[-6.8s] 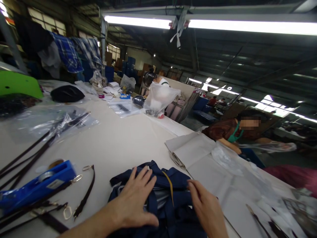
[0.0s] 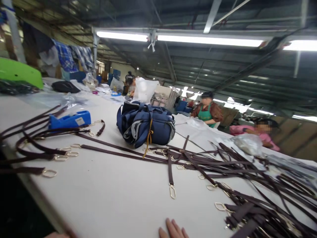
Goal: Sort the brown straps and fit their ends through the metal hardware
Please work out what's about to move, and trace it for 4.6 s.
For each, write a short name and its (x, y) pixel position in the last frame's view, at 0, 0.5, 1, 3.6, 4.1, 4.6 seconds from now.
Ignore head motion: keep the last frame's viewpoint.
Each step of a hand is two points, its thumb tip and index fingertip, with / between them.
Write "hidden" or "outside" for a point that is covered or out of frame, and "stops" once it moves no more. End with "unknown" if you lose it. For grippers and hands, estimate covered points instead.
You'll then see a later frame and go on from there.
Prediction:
brown strap with metal clasps: (121, 154) (122, 153) (152, 201) (137, 171) (130, 163) (145, 188)

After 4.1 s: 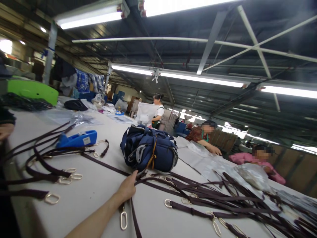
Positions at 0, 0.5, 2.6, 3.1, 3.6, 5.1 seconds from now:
brown strap with metal clasps: (130, 192) (147, 228) (133, 201) (135, 193) (153, 194) (160, 202)
left hand: (131, 188)/(137, 172) (129, 178)/(131, 168) (131, 166)/(132, 171) (139, 168)/(139, 174) (157, 195)/(160, 198) (157, 205)/(162, 198)

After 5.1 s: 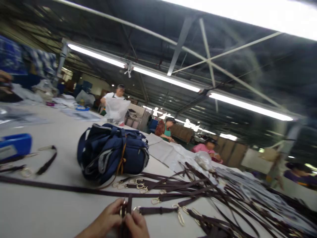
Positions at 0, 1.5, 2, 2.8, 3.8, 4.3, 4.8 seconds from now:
brown strap with metal clasps: (126, 218) outside outside outside outside outside (116, 235)
left hand: (121, 225)/(129, 211) (127, 232)/(133, 221) outside outside outside (125, 234)/(124, 236) (124, 237)/(132, 228)

